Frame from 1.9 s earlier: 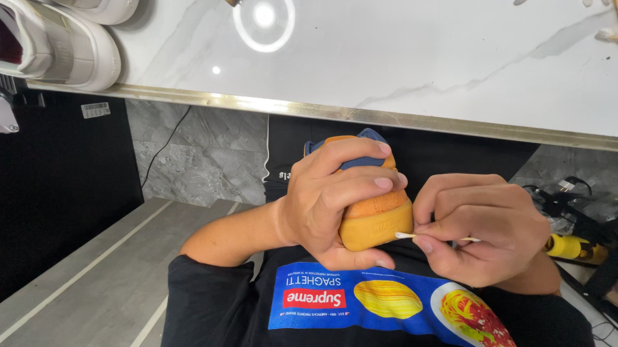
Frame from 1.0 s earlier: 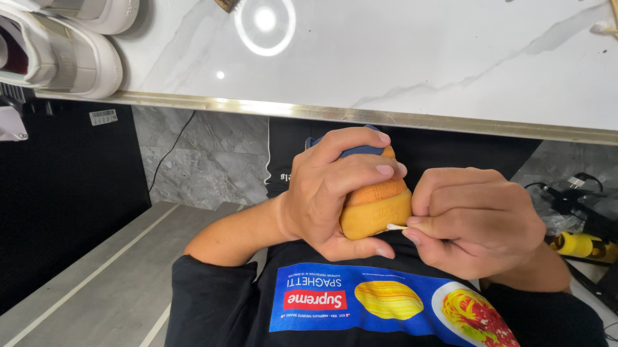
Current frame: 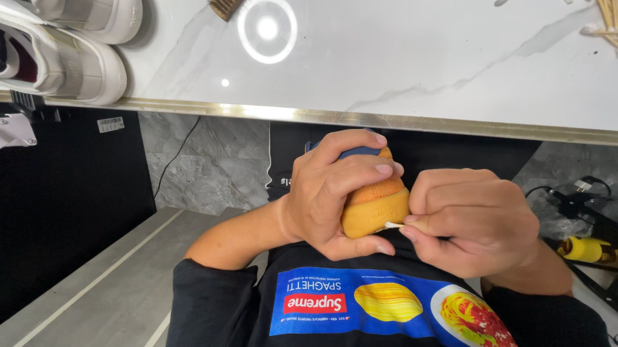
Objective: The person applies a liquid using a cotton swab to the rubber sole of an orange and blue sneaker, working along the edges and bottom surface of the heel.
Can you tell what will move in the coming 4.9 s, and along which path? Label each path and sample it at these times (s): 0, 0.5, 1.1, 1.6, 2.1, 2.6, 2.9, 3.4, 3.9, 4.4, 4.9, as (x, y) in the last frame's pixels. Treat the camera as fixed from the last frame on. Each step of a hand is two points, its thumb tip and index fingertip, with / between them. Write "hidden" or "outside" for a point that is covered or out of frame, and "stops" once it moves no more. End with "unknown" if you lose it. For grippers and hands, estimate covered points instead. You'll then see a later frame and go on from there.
orange and blue sneaker: (371, 192) (368, 190) (363, 180) (359, 168) (360, 164) (359, 163) (358, 161) (353, 162) (351, 160) (341, 162) (379, 162)
cotton swab: (423, 228) (444, 220) (435, 213) (393, 213) (390, 215) (395, 207) (383, 214) (388, 203) (405, 181) (400, 167) (431, 185)
left hand: (399, 245)/(384, 166) (394, 246)/(381, 165) (394, 236)/(374, 156) (384, 228)/(358, 134) (341, 197)/(354, 134) (336, 186)/(351, 134) (338, 183)/(350, 132) (331, 179)/(346, 128) (339, 171)/(347, 116) (318, 151)/(358, 91) (355, 109)/(390, 93)
right hand: (400, 222)/(419, 227) (415, 212)/(433, 215) (414, 202)/(421, 196) (383, 198)/(399, 201) (376, 193)/(391, 199) (377, 188)/(392, 195) (368, 194)/(381, 199) (371, 186)/(387, 195) (405, 180)/(404, 192) (411, 171)/(403, 178) (418, 164)/(428, 166)

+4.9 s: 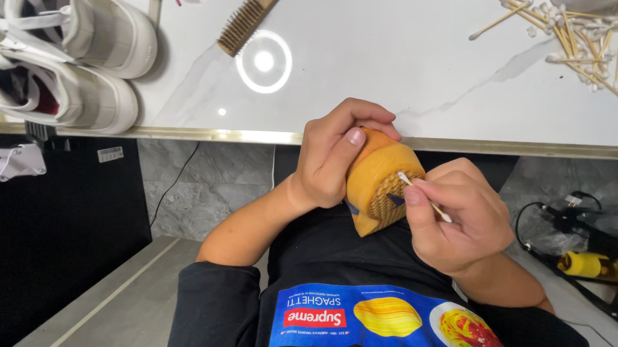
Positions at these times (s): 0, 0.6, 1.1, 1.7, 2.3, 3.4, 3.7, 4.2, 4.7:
orange and blue sneaker: (377, 176) (391, 174) (366, 181) (355, 183) stops
cotton swab: (425, 198) (427, 201) (398, 220) (377, 225) (391, 208) (372, 226) (401, 198) (390, 204) (392, 199)
left hand: (355, 129)/(385, 115) (369, 134)/(390, 131) (336, 149)/(356, 135) (333, 159)/(356, 143) (334, 158)/(356, 142) (333, 156)/(359, 132) (334, 162)/(358, 134) (327, 157)/(351, 130) (325, 154)/(348, 128)
right hand: (413, 179)/(422, 180) (406, 183)/(416, 189) (376, 205)/(387, 206) (362, 213)/(376, 217) (368, 197)/(380, 203) (360, 210)/(371, 213) (379, 188)/(391, 194) (372, 194)/(385, 198) (379, 187)/(389, 196)

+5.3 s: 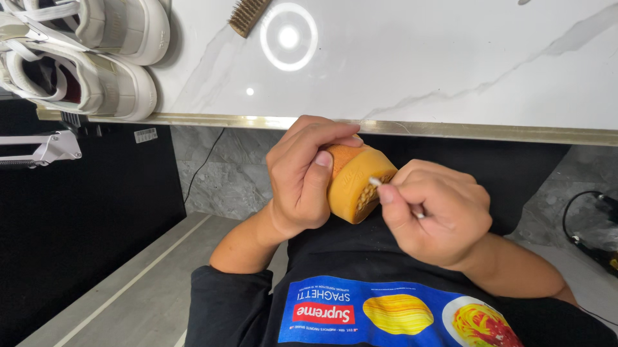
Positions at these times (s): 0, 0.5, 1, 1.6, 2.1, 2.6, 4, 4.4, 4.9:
orange and blue sneaker: (355, 178) (356, 179) (357, 184) (360, 192) (365, 205) (369, 207) (368, 201) (372, 202) (369, 198)
cotton swab: (396, 198) (395, 203) (399, 195) (398, 221) (414, 238) (418, 239) (409, 230) (405, 254) (411, 236)
left hand: (326, 155)/(351, 126) (327, 157)/(349, 127) (325, 168)/(349, 137) (330, 180)/(351, 151) (337, 202)/(357, 172) (345, 201)/(362, 171) (347, 196)/(364, 172) (352, 203)/(369, 176) (350, 194)/(367, 169)
right hand: (378, 185)/(396, 202) (379, 187)/(401, 205) (386, 185)/(405, 206) (386, 205)/(407, 224) (395, 225)/(416, 241) (406, 231)/(422, 248) (397, 216)/(410, 230) (387, 238)/(407, 249) (387, 223)/(410, 240)

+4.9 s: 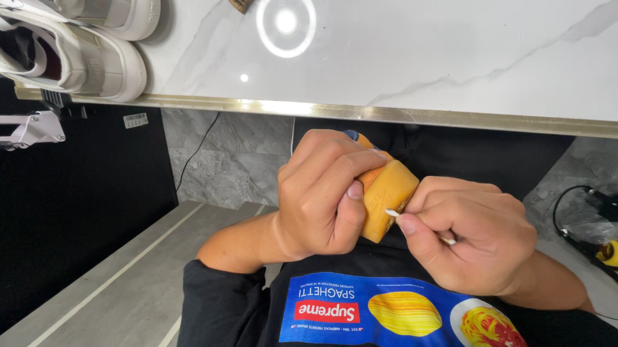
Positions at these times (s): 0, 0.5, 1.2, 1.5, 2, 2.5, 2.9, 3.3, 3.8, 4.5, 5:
orange and blue sneaker: (380, 187) (383, 186) (393, 183) (393, 189) (392, 193) (390, 192) (392, 192) (393, 191) (398, 194) (395, 189) (391, 195)
cotton swab: (421, 227) (421, 228) (431, 232) (434, 230) (441, 227) (437, 226) (435, 234) (438, 234) (454, 226) (450, 226) (445, 234)
left hand: (360, 183)/(378, 156) (363, 179)/(379, 154) (372, 177)/(393, 148) (376, 182)/(393, 156) (374, 189)/(391, 160) (372, 186)/(390, 159) (373, 188)/(393, 159) (374, 186)/(393, 161) (377, 191)/(397, 161) (373, 187)/(391, 157) (367, 193)/(383, 163)
right hand: (395, 213)/(421, 232) (396, 217)/(426, 236) (415, 214)/(439, 235) (417, 213)/(439, 233) (427, 213)/(443, 228) (416, 218)/(426, 207) (419, 217)/(429, 217) (416, 219)/(429, 224) (422, 211)/(436, 221) (422, 210)/(441, 227) (418, 216)/(435, 229)

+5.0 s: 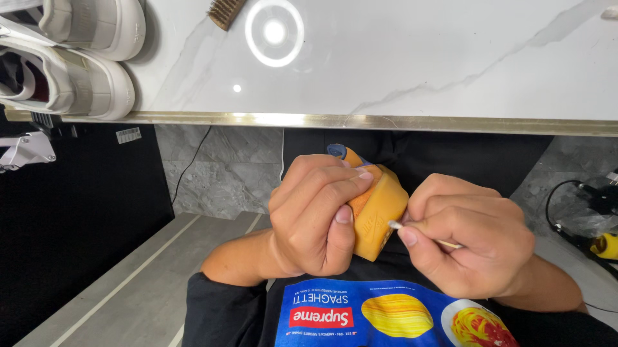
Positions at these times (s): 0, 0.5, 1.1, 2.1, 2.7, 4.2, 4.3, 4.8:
orange and blue sneaker: (372, 202) (372, 198) (377, 201) (383, 202) (375, 194) (376, 182) (377, 183) (384, 178)
cotton swab: (427, 237) (424, 235) (429, 233) (431, 239) (427, 239) (416, 230) (417, 227) (421, 225)
left hand: (349, 202)/(363, 171) (350, 203)/(365, 173) (357, 202)/(372, 171) (364, 206)/(377, 171) (355, 187)/(370, 159) (352, 168)/(369, 146) (355, 167)/(369, 145) (360, 167)/(371, 141)

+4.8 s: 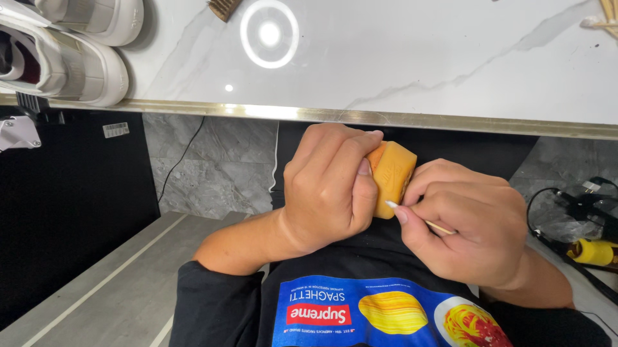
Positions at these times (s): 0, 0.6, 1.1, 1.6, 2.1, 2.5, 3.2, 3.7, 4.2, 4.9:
orange and blue sneaker: (386, 172) (384, 170) (381, 167) (356, 177) (354, 175) (355, 175) (353, 173) (348, 172) (383, 185) (434, 161)
cotton swab: (421, 219) (420, 215) (420, 207) (431, 187) (401, 193) (391, 207) (393, 199) (425, 169) (468, 180) (518, 153)
left hand: (363, 160)/(375, 135) (359, 158)/(374, 133) (355, 153)/(370, 131) (335, 157)/(354, 139) (334, 155)/(351, 139) (334, 153)/(350, 138) (332, 153)/(349, 135) (363, 214)/(353, 129) (347, 172)/(407, 106) (393, 145)/(446, 78)
right hand: (397, 207)/(417, 218) (396, 201)/(416, 214) (394, 195)/(413, 208) (419, 176)/(422, 185) (382, 174)/(400, 199) (376, 181)/(398, 201) (379, 178)/(402, 198) (413, 159)/(414, 166) (451, 181)/(449, 184) (491, 163)/(495, 164)

